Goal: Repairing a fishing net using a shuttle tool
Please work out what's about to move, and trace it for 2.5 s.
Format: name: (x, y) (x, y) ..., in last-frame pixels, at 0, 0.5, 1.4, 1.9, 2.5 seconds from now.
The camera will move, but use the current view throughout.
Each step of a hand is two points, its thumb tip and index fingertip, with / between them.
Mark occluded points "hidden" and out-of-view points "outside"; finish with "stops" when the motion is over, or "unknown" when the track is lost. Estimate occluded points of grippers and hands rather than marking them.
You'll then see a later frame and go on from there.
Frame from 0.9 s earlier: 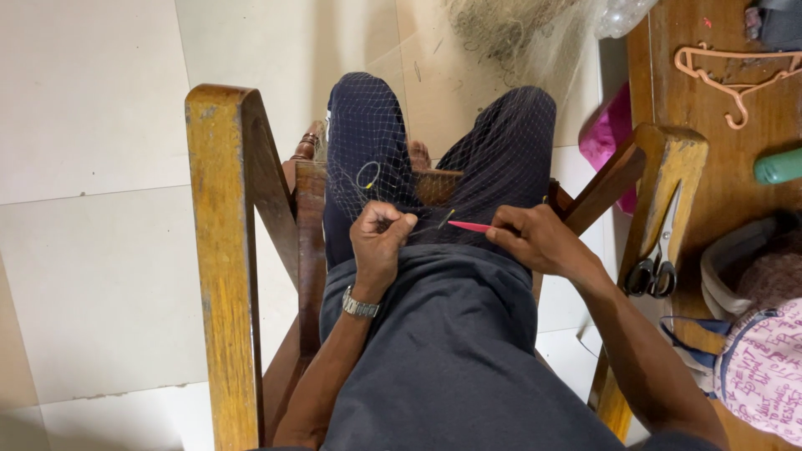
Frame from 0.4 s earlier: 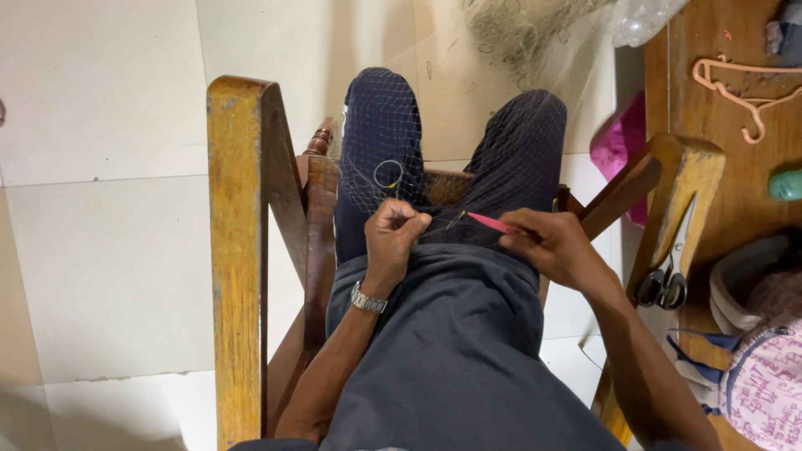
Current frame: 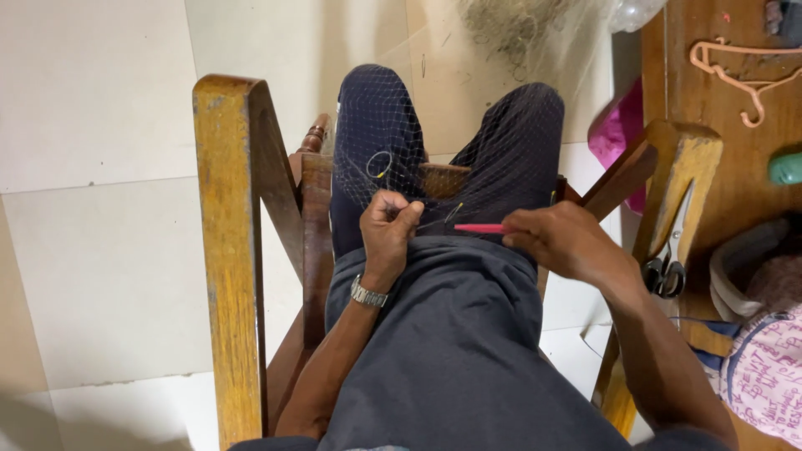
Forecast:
pink netting shuttle: (491, 228) (490, 214) (552, 162) (614, 59) (441, 183)
left hand: (420, 203)/(407, 208) (424, 205)/(409, 210) (424, 208)/(411, 210) (420, 210)/(412, 216) (396, 204)/(394, 208)
right hand: (511, 238)/(506, 238) (506, 220)/(494, 218) (542, 179)/(539, 185) (628, 73)/(615, 11) (464, 176)/(454, 178)

